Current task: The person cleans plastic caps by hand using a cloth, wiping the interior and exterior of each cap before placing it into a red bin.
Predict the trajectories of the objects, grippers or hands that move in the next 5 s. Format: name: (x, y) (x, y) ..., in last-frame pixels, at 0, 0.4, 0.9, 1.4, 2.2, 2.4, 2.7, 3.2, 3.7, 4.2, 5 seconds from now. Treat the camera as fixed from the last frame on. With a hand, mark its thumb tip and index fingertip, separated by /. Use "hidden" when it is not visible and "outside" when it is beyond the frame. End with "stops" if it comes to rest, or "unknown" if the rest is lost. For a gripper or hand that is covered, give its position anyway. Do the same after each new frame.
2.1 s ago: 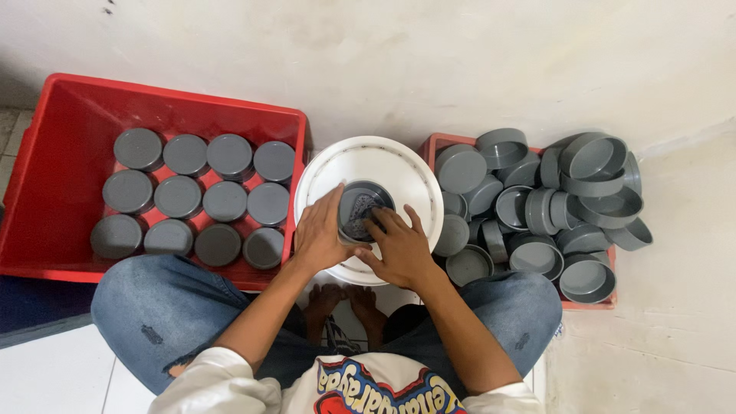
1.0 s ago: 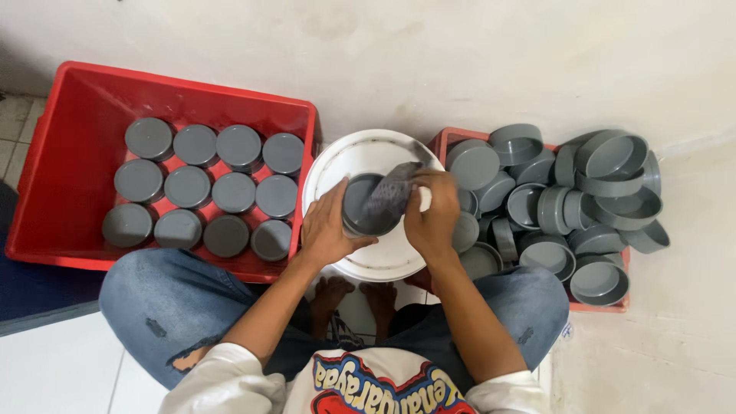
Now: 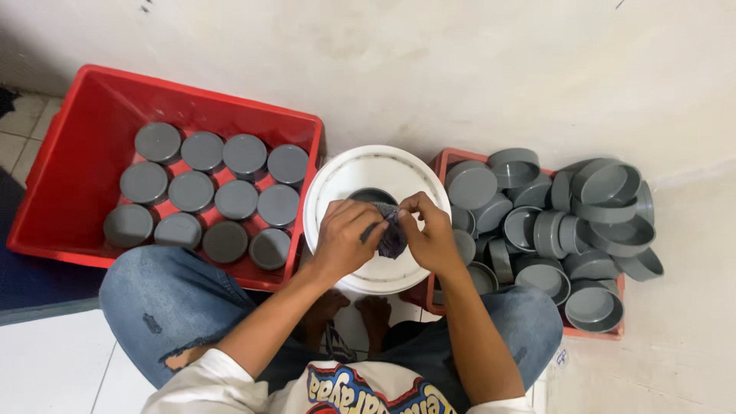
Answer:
gray plastic cap: (371, 207) (371, 207) (371, 207) (369, 220) (378, 228) stops
dark patterned cloth: (390, 230) (378, 224) (387, 209) (364, 215) (373, 222) (367, 239) (367, 226) (366, 239) (367, 230) stops
left hand: (388, 224)/(383, 222) (344, 195)/(342, 198) (368, 218)/(365, 222) (373, 244)/(346, 186) (372, 258)/(361, 191) (368, 263)/(360, 192) (373, 264)/(362, 191) stops
right hand: (403, 213)/(400, 214) (390, 245)/(401, 242) (400, 219)/(402, 213) (364, 238)/(365, 219) (359, 234)/(380, 228) (365, 255)/(362, 249) (377, 238)/(363, 221) (364, 254)/(358, 248) (388, 250)/(389, 251) (366, 257)/(376, 227) (390, 247)/(378, 227)

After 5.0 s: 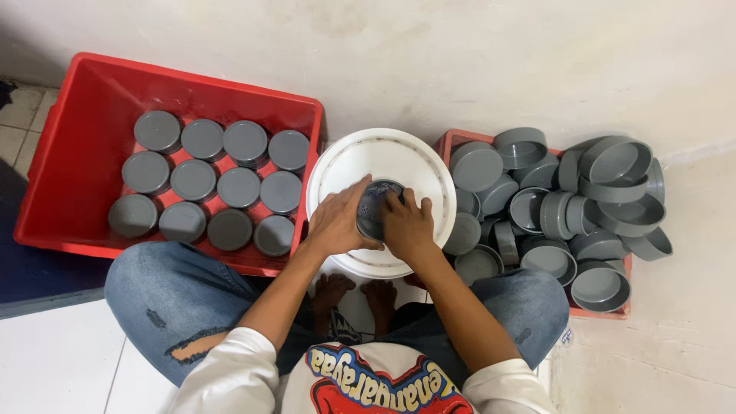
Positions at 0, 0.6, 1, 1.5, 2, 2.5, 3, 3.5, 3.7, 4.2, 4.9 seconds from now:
dark patterned cloth: (374, 208) (368, 217) (369, 214) (370, 210) (372, 206) (366, 220) hidden hidden hidden (432, 192) (368, 220)
left hand: (384, 246)/(368, 174) (382, 240)/(369, 175) (383, 244)/(368, 175) (384, 241)/(369, 175) (385, 244)/(371, 175) (374, 239)/(370, 176) (380, 241)/(370, 176) (386, 243)/(371, 175) (386, 243)/(368, 175) (386, 244)/(377, 230) (361, 217)/(370, 221)
right hand: (396, 228)/(384, 209) (372, 231)/(360, 223) (380, 242)/(391, 235) (389, 233)/(394, 221) (383, 233)/(365, 212) (355, 239)/(358, 226) (382, 242)/(397, 233) (380, 241)/(391, 206) (374, 236)/(384, 241) (446, 183)/(440, 176) (387, 232)/(366, 219)

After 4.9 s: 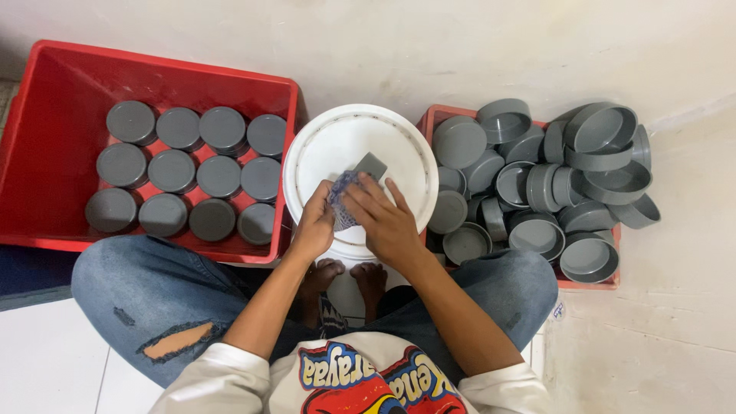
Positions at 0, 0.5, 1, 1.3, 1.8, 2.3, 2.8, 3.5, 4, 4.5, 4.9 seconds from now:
gray plastic cap: (360, 184) (365, 183) (370, 193) (366, 189) (359, 177) (342, 163) (356, 165) (354, 177) (354, 182) (358, 185) (358, 187)
dark patterned cloth: (344, 200) (368, 155) (394, 157) (397, 174) (393, 177) (378, 187) (380, 200) (373, 185) (370, 193) (372, 196) (367, 167)
left hand: (337, 198)/(347, 202) (351, 195)/(354, 207) (348, 200)/(353, 212) (344, 199)/(352, 210) (333, 186)/(342, 194) (320, 183)/(325, 186) (355, 193)/(358, 203) (329, 188)/(335, 183) (337, 217)/(320, 177) (352, 220)/(339, 150) (351, 216)/(332, 155)
right hand: (364, 211)/(341, 198) (381, 182)/(368, 156) (402, 178)/(386, 162) (390, 192)/(372, 177) (391, 189)/(377, 179) (383, 198)/(368, 186) (375, 209)/(372, 196) (390, 207)/(375, 190) (370, 227)/(362, 198) (354, 233)/(359, 206) (338, 209)/(347, 173)

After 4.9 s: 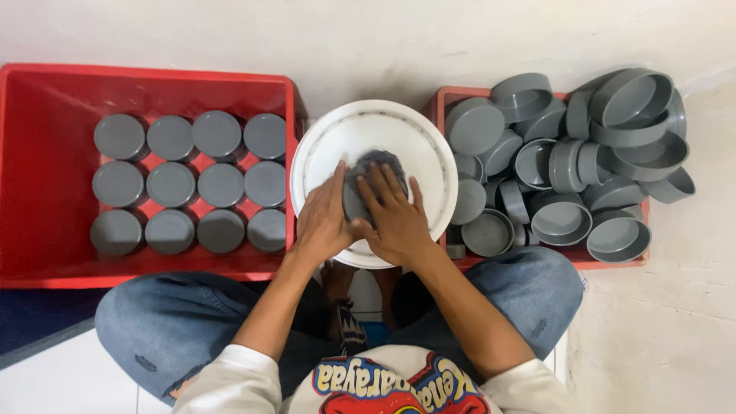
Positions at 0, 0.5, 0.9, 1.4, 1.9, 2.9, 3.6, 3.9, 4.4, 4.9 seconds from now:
dark patterned cloth: (379, 173) (396, 189) (375, 204) (374, 181) (397, 183) (402, 176) (383, 208) (385, 177) (401, 202) (370, 204)
right hand: (354, 222)/(359, 180) (362, 236)/(376, 196) (352, 261)/(359, 216) (345, 233)/(350, 189) (367, 222)/(382, 186) (370, 210)/(386, 176) (359, 256)/(366, 216) (360, 220)/(369, 181) (376, 242)/(385, 206) (352, 253)/(356, 213)

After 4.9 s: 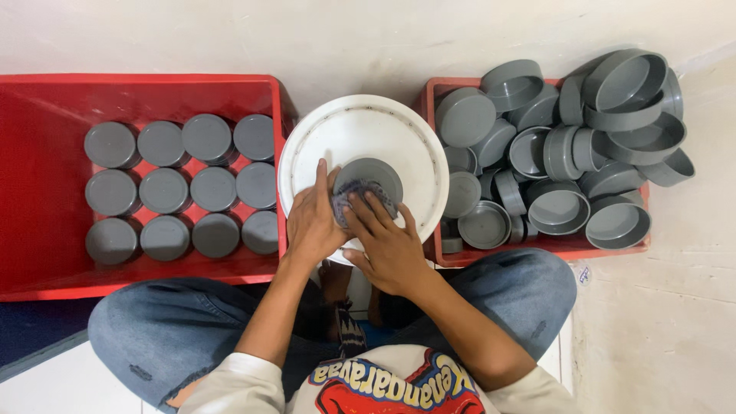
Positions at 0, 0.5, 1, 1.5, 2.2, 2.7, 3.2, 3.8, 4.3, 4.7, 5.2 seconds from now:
gray plastic cap: (368, 191) (368, 193) (366, 195) (349, 191) (168, 173) (202, 192) (211, 186) (199, 182) (203, 184) stops
dark patterned cloth: (361, 202) (406, 162) stops
left hand: (357, 225)/(322, 160) (368, 235)/(338, 165) (350, 234)/(330, 167) (325, 232)/(311, 161) (154, 214)/(108, 152) (183, 220)/(167, 180) (195, 209)/(185, 177) (191, 212)/(165, 163) (210, 177)/(189, 113) (308, 150)/(320, 81) (482, 189)/(532, 134)
right hand: (343, 253)/(346, 212) (399, 191)/(404, 164) (382, 219)/(398, 188) (364, 226)/(375, 183) (199, 205)/(188, 165) (215, 215)/(210, 188) (225, 207)/(222, 182) (217, 204)/(214, 172) (183, 160)/(194, 114) (313, 144)/(325, 83) (495, 175)/(535, 139)

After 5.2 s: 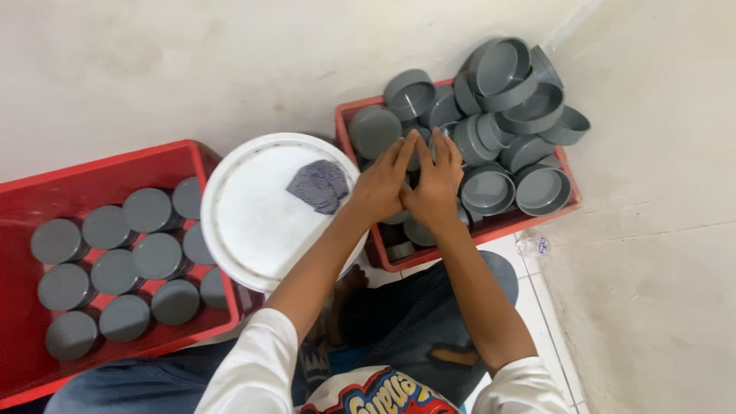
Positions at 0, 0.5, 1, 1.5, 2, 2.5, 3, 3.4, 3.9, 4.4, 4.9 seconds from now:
dark patterned cloth: (319, 185) (319, 185) (319, 185) (319, 185) (319, 185) (319, 185) (316, 183) (322, 181) (316, 196) (307, 198) (332, 194)
gray plastic cap: (393, 210) (402, 192) (399, 192) (420, 176) (354, 192) (273, 222) (261, 225) (267, 224) (268, 224) (272, 225) (285, 220)
left hand: (395, 190)/(415, 131) (408, 211)/(386, 173) (407, 211)/(381, 179) (400, 179)/(385, 159) (330, 193)/(324, 174) (245, 223)/(240, 211) (274, 242)/(229, 206) (295, 261)/(238, 203) (296, 260)/(236, 204) (250, 225)/(258, 217) (289, 250)/(253, 222)
right hand: (403, 175)/(419, 135) (407, 201)/(417, 175) (405, 199)/(417, 196) (442, 183)/(449, 170) (386, 194)/(391, 179) (312, 223)/(308, 204) (317, 204)/(317, 188) (330, 190)/(322, 178) (321, 205)/(320, 184) (310, 203)/(298, 193) (327, 204)/(327, 188)

